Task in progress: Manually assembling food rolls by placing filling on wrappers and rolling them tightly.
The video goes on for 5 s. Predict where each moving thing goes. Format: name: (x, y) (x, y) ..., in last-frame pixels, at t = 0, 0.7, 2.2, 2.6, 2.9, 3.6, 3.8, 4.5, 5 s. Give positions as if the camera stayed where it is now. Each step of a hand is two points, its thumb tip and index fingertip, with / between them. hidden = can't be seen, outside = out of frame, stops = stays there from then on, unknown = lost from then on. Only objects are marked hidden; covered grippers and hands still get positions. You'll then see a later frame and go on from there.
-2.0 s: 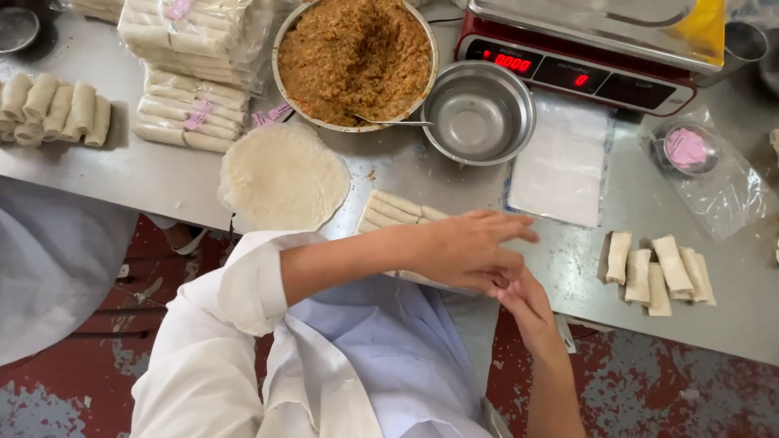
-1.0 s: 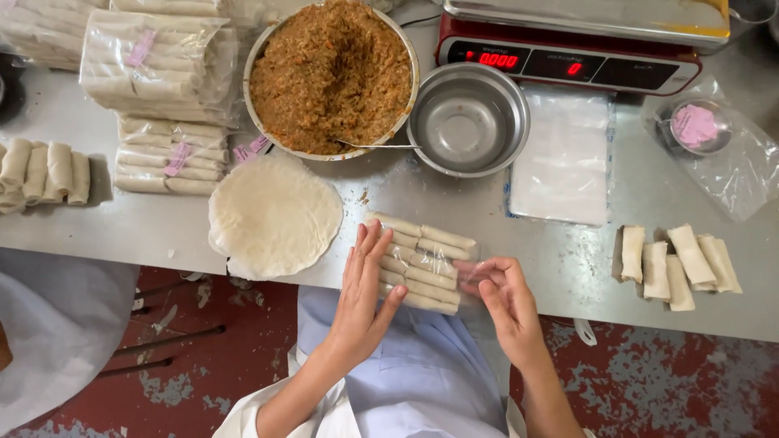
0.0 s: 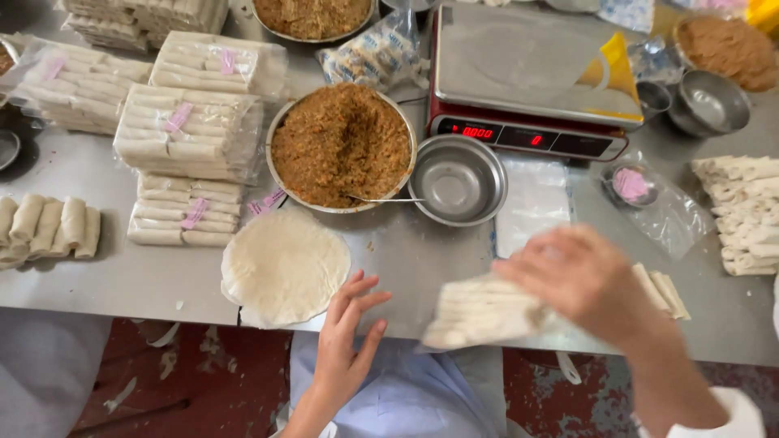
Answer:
clear plastic bag of spring rolls: (487, 313) (484, 67) (511, 90) (490, 285) (435, 293) (435, 293) (435, 287) (435, 296) (438, 293)
small pink paper label: hidden hidden hidden hidden hidden (448, 341) (506, 336) (504, 317) (478, 307)
left hand: (380, 318)/(387, 298) (363, 323)/(375, 311) (255, 216)/(255, 209) (269, 191)/(280, 197) (270, 190)/(275, 185) (449, 332)/(441, 334) (487, 328)/(477, 317) (520, 308)/(509, 301) (520, 282)/(529, 267)
right hand: (529, 265)/(499, 263) (505, 125)/(505, 104) (560, 66)/(540, 51) (529, 256)/(513, 252) (513, 313)/(495, 295) (452, 324)/(450, 331) (514, 323)/(513, 322) (511, 308)/(508, 307) (485, 301)/(463, 298)

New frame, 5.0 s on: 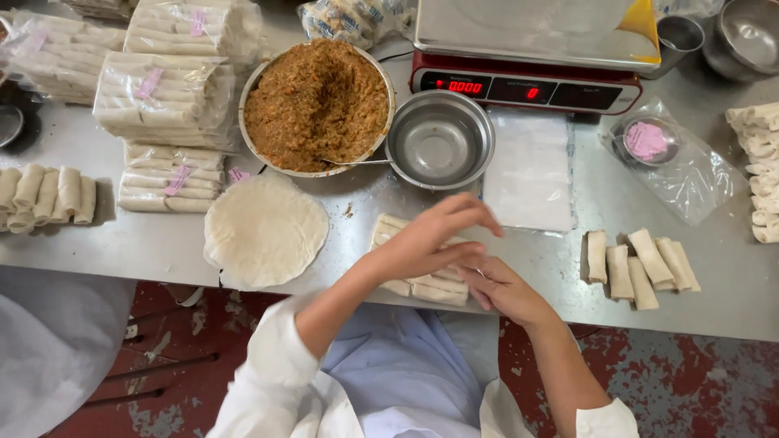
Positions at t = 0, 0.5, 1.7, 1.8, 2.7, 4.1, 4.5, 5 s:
clear plastic bag of spring rolls: (420, 262) (420, 260) (248, 244) (180, 233) (167, 177) (151, 183) stops
small pink paper label: (454, 276) (425, 265) (211, 257) (142, 244) (155, 180) stops
stack of round wrappers: (265, 230) (265, 230) (265, 230) (265, 230) (265, 230) (269, 237) (276, 251) (417, 268)
left hand: (487, 249)/(498, 234) (416, 297)/(424, 277) (218, 266)/(223, 228) (158, 246)/(154, 209) (141, 180)/(121, 162) (254, 207)/(237, 187) (261, 233)/(253, 227) (360, 270)/(354, 237)
right hand: (463, 270)/(441, 267) (459, 270)/(428, 260) (247, 232)/(231, 231) (175, 209)/(156, 206) (219, 171)/(214, 160) (518, 281)/(506, 274) (496, 293)/(488, 288) (460, 256)/(459, 232)

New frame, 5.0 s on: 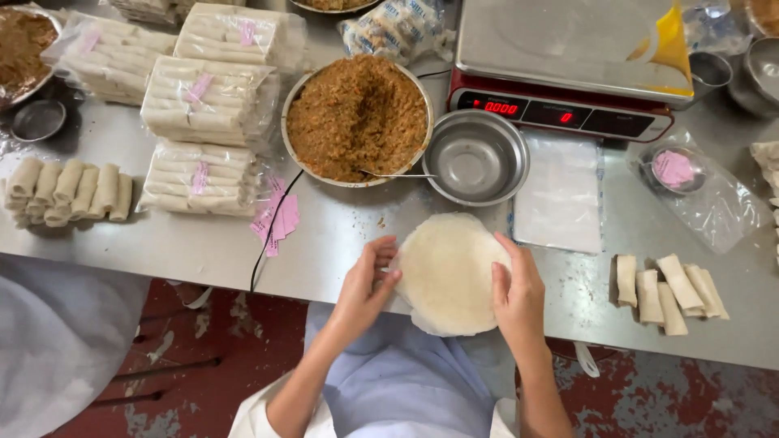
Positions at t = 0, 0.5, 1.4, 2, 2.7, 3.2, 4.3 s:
stack of round wrappers: (453, 274) (455, 266) (450, 268) (428, 292) (422, 288) (370, 280) (347, 277)
thin round wrapper: hidden hidden hidden hidden hidden (474, 283) (497, 281)
left hand: (398, 273)/(392, 240) (402, 282)/(397, 248) (407, 282)/(409, 263) (419, 281)/(405, 240) (381, 259)/(376, 260) (329, 259)/(323, 265) (312, 294)/(310, 278)
right hand: (498, 263)/(498, 240) (402, 305)/(427, 285) (420, 273)/(427, 267) (420, 278)/(412, 274) (475, 251)/(476, 259) (510, 246)/(516, 254) (338, 292)/(349, 298)

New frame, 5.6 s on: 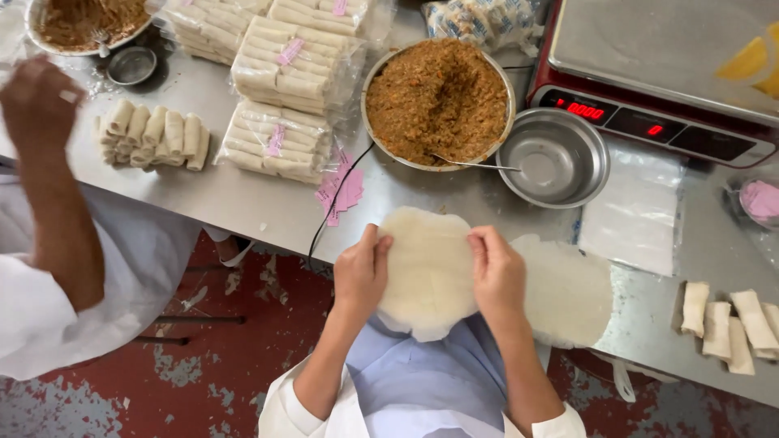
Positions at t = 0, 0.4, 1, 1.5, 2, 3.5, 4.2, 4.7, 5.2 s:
stack of round wrappers: (426, 271) (419, 264) (412, 264) (417, 257) (420, 257) (444, 251) (448, 252) (448, 254) (423, 256)
thin round wrapper: hidden (524, 281) (554, 287) (563, 287) stops
left hand: (389, 240)/(379, 248) (386, 234)/(376, 240) (356, 253)/(367, 244) (360, 284)/(358, 254) (397, 288)/(374, 262) (324, 172)/(327, 172) (353, 150)/(356, 147) (385, 208)/(385, 194) (404, 290)/(399, 265)
right hand: (473, 236)/(471, 240) (582, 265)/(580, 271) (620, 273)/(643, 266) (361, 322)/(373, 289) (405, 283)/(404, 273) (478, 266)/(477, 253) (484, 265)/(482, 252) (477, 268)/(480, 254) (417, 273)/(418, 260)

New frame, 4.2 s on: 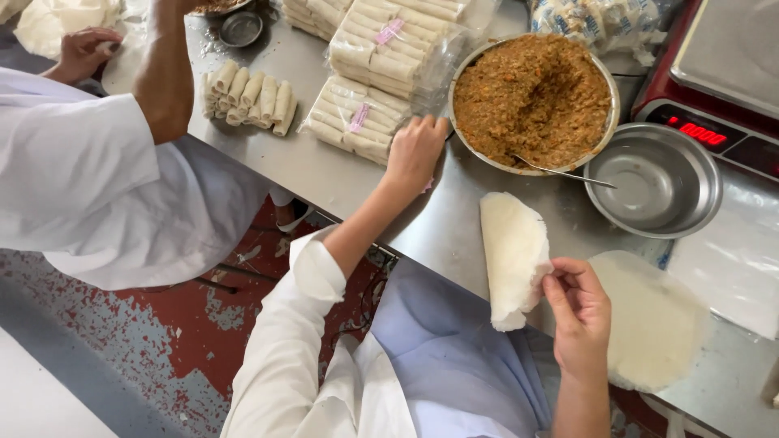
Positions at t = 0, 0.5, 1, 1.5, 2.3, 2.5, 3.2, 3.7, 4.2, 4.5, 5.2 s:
stack of round wrappers: (514, 258) (513, 260) (487, 257) (482, 253) (488, 254) (487, 256) (482, 264) (484, 264) (478, 266) (482, 265) (488, 276)
left hand: (429, 138)/(433, 135) (458, 201)/(460, 186) (461, 287)/(461, 261) (477, 302)/(457, 250) (465, 278)/(455, 249) (480, 278)/(451, 246) (467, 256)/(453, 247) (452, 257)/(446, 261) (438, 238)/(437, 235) (462, 240)/(456, 210) (473, 247)/(473, 229)
right hand: (550, 280)/(551, 265) (543, 281)/(549, 267) (477, 272)/(480, 260) (477, 288)/(482, 258) (493, 264)/(480, 252) (495, 264)/(490, 256) (496, 260)/(490, 258) (452, 267)/(471, 232) (512, 255)/(487, 241) (492, 255)/(481, 250) (509, 245)/(497, 244)

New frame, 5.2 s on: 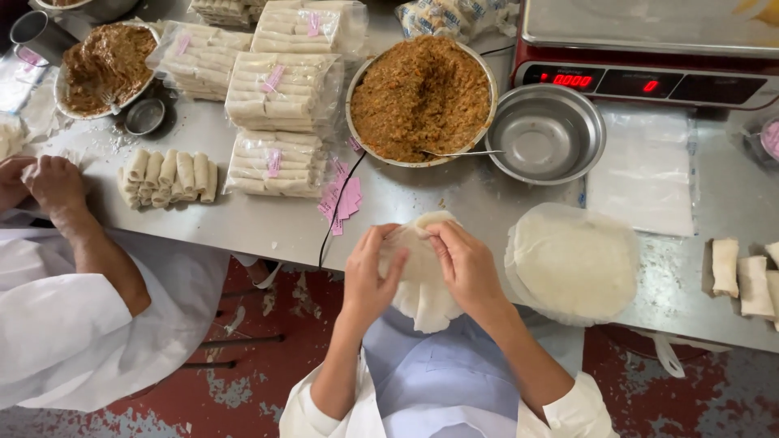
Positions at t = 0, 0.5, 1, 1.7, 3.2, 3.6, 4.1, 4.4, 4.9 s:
stack of round wrappers: (425, 270) (428, 252) (425, 253) (410, 254) (425, 263) (415, 271) (427, 275) (417, 263) (412, 252)
thin round wrapper: hidden (488, 253) (554, 259) (519, 267) (502, 276) (502, 276) (502, 276) (502, 276) hidden
thin round wrapper: hidden hidden hidden hidden hidden hidden (476, 243) (512, 240) (560, 267)
left hand: (405, 248)/(400, 231) (390, 226)/(384, 225) (385, 227)/(381, 235) (359, 241)/(366, 243) (393, 245)/(399, 245) (373, 251)/(389, 250) (434, 238)/(423, 243) (381, 225)/(385, 230) (371, 247)/(371, 241)
right hand: (431, 236)/(422, 238) (541, 230)/(532, 232) (634, 249)/(620, 244) (602, 263)/(612, 243) (467, 234)/(466, 232) (455, 234)/(450, 236) (464, 243)/(478, 228) (551, 226)/(557, 225) (606, 246)/(610, 231)

